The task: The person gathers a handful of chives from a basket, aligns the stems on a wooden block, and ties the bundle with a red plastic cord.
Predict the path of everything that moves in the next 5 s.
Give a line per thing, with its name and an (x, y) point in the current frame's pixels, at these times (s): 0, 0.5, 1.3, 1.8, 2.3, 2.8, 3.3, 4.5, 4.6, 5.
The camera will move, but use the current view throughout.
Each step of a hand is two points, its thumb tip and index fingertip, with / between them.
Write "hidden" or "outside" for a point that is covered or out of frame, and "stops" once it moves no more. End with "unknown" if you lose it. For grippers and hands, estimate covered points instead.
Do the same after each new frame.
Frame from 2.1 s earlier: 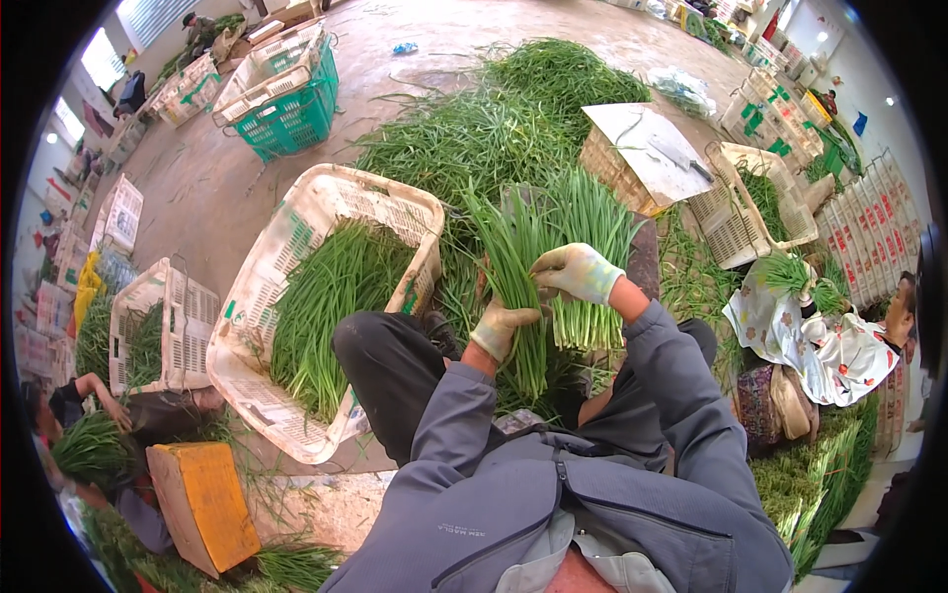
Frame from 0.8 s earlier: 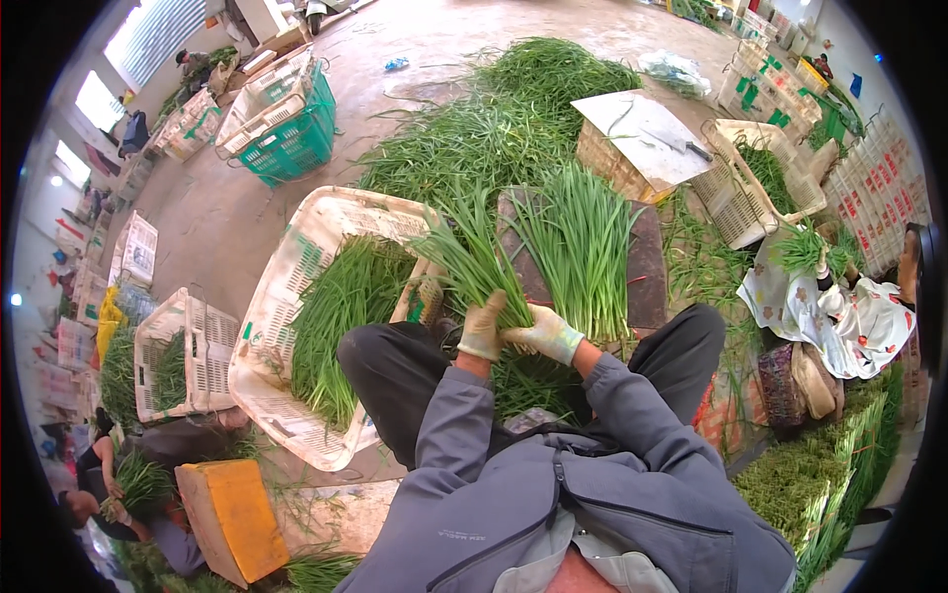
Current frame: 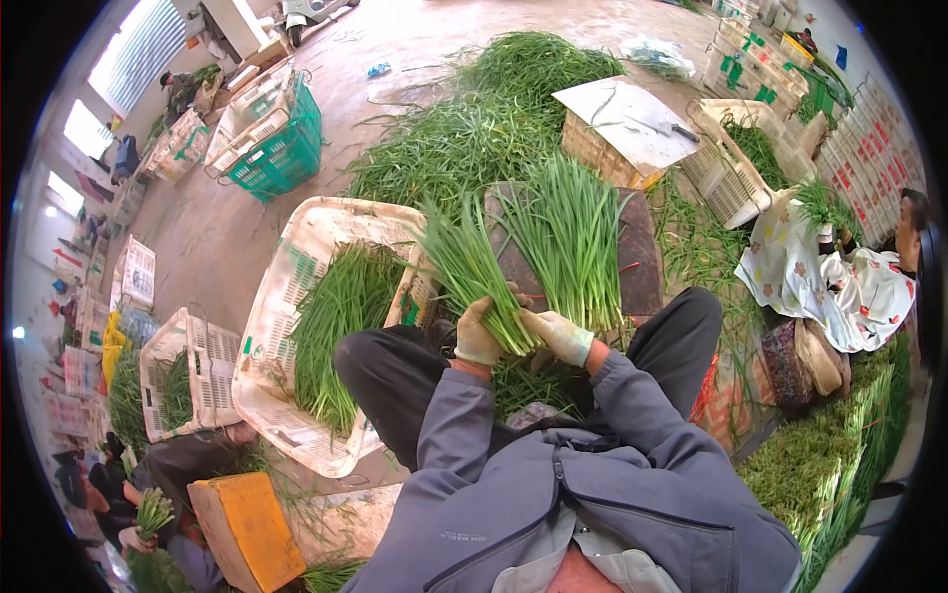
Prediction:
small handful of chives: (477, 276) (458, 270) (468, 266) (395, 287) (430, 271) (453, 259) (457, 267) (444, 284) (464, 288) (469, 290)
left hand: (484, 299)/(511, 284) (494, 299)/(505, 285) (499, 298)/(505, 279) (443, 274)/(444, 264) (460, 287)/(452, 267) (497, 296)/(491, 274) (495, 296)/(492, 279) (468, 292)/(463, 273) (483, 299)/(482, 278) (488, 304)/(490, 284)
right hand: (519, 314)/(510, 331) (497, 287)/(505, 279) (512, 279)/(514, 273) (561, 359)/(553, 355) (520, 336)/(515, 331) (503, 287)/(502, 269) (541, 225)/(532, 222) (621, 226)/(611, 226) (557, 262)/(556, 259) (524, 341)/(532, 338)

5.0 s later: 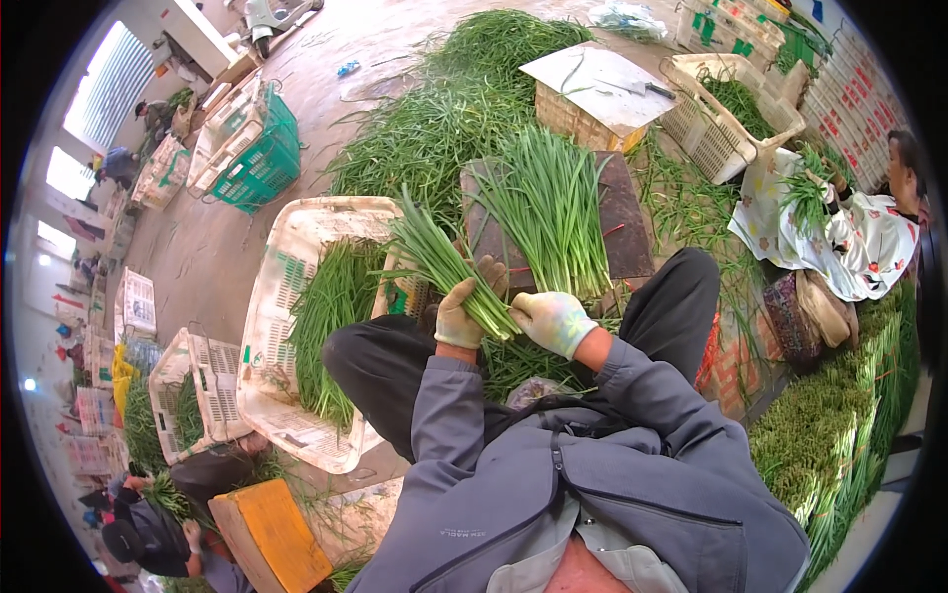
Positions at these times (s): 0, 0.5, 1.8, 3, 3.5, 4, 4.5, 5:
large bundle of chives: (551, 212) (551, 212) (594, 196) (570, 208) (561, 214) (583, 200) (587, 200) (593, 204)
left hand: (470, 281)/(470, 261) (468, 280)/(477, 265) (599, 248)/(585, 232) (556, 285)/(559, 279) (534, 346)/(526, 324) (588, 243)/(570, 239) (583, 234)/(576, 243) (572, 249)/(570, 254)
right hand: (511, 315)/(519, 311) (512, 290)/(496, 311) (576, 283)/(588, 241) (573, 262)/(591, 236) (578, 258)/(591, 238) (587, 254)/(583, 235) (601, 245)/(592, 237) (606, 237)/(597, 237)

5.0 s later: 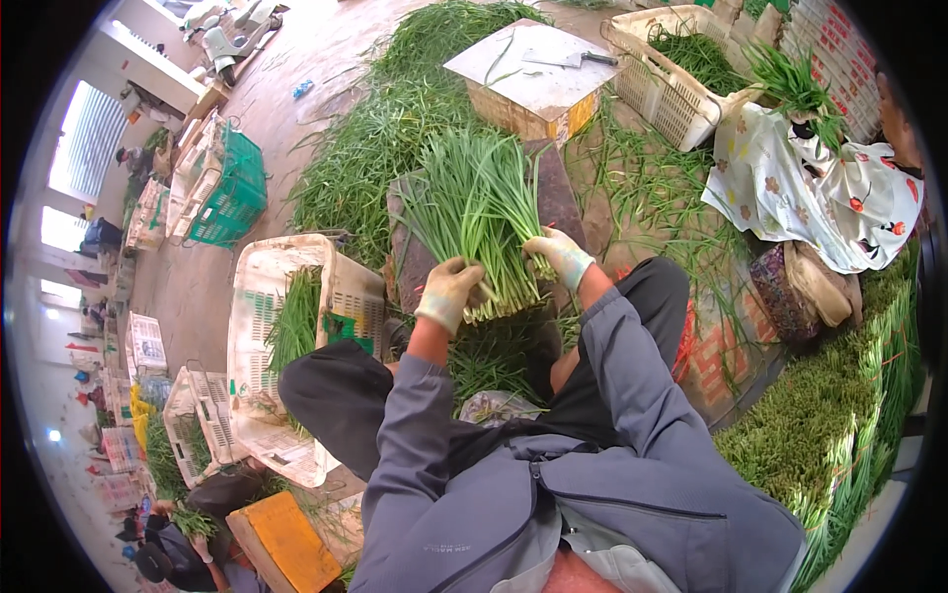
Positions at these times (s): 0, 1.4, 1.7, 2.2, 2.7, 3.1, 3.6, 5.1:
large bundle of chives: (483, 219) (478, 223) (474, 210) (469, 200) (475, 201) (494, 226) (509, 227) (515, 228)
red plastic cord: (427, 289) (427, 289) (427, 289) (427, 289) (427, 289) (427, 289) (427, 289) (466, 269)
left hand: (480, 266)/(482, 270) (462, 276)/(443, 282) (491, 249)/(452, 270) (503, 246)/(443, 260) (498, 259)/(442, 253) (494, 296)/(441, 266) (508, 297)/(453, 267) (467, 269)/(465, 269)
right hand: (528, 243)/(521, 242) (514, 252)/(549, 251) (488, 269)/(512, 244) (490, 281)/(517, 244) (531, 247)/(531, 241) (521, 282)/(528, 281) (516, 266)/(516, 265) (483, 283)/(489, 280)

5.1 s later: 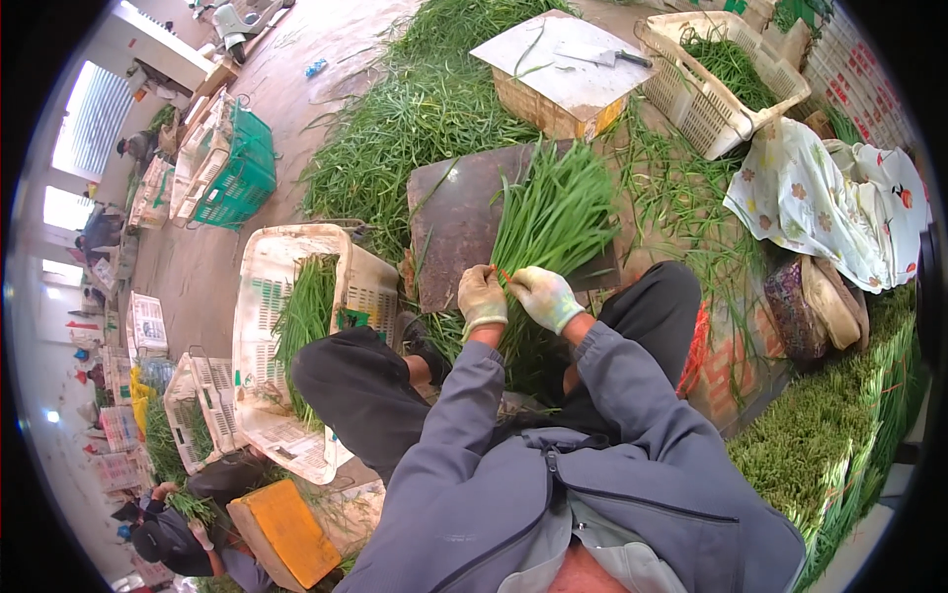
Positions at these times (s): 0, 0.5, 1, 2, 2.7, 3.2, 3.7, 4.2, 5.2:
large bundle of chives: (545, 230) (551, 223) (541, 220) (528, 222) (523, 218) (517, 226) (521, 226) (520, 230) (477, 256)
red plastic cord: (502, 276) (502, 275) (499, 273) (491, 271) (497, 260) (499, 262) (503, 263) (505, 265) (473, 289)
left hand: (493, 267)/(490, 267) (496, 276)/(493, 272) (503, 269)/(501, 268) (485, 268)/(474, 258) (490, 286)/(455, 257) (459, 289)/(456, 284) (474, 287)/(472, 279) (423, 319)/(408, 296) (484, 302)/(511, 309)
right hand: (511, 285)/(516, 282) (506, 283)/(512, 282) (508, 277)/(512, 274) (500, 277)/(499, 273) (518, 250)/(519, 271) (530, 244)/(529, 265) (528, 253)/(536, 247) (483, 367)/(486, 361) (517, 279)/(498, 288)

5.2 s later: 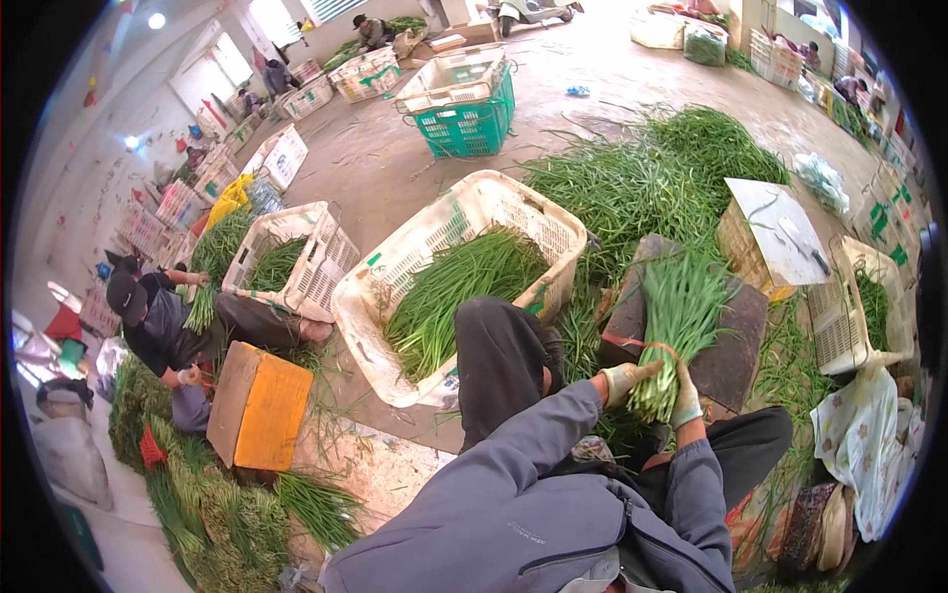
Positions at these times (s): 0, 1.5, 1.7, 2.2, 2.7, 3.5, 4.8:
large bundle of chives: (674, 326) (711, 376) (697, 345) (711, 320) (706, 305) (704, 314) (704, 316)
red plastic cord: (656, 347) hidden hidden (670, 328) (660, 317) (670, 319) (674, 323)
left hand: (664, 360)/(670, 380) (681, 322)/(692, 312) (687, 326)/(695, 320) (665, 322)/(651, 298) (645, 361)/(643, 301) (652, 321)/(644, 304) (655, 337)/(652, 318)
right hand: (686, 361)/(664, 360) (672, 353)/(675, 340) (678, 348)/(681, 336) (668, 363)/(667, 361) (667, 337)/(672, 339) (676, 345)/(673, 350) (637, 366)/(647, 370)

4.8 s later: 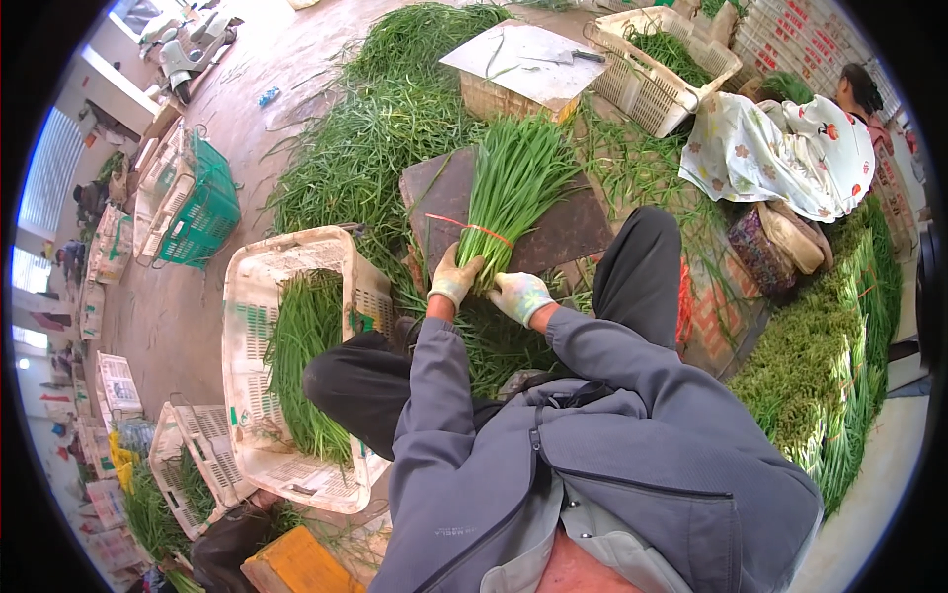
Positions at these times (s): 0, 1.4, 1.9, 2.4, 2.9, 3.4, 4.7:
red plastic cord: (486, 231) (487, 233) (482, 234) (487, 235) (479, 238) (475, 240) (478, 251)
left hand: (481, 258)/(464, 242) (465, 252)/(454, 246) (474, 267)/(458, 250) (481, 272)/(463, 251) (485, 278)/(440, 253) (503, 275)/(449, 236) (498, 287)/(453, 244)
right hand: (488, 295)/(500, 289) (498, 316)/(502, 316) (488, 271)/(490, 284) (498, 280)/(501, 287) (497, 269)/(503, 275) (501, 251)/(503, 249) (521, 305)/(510, 302)

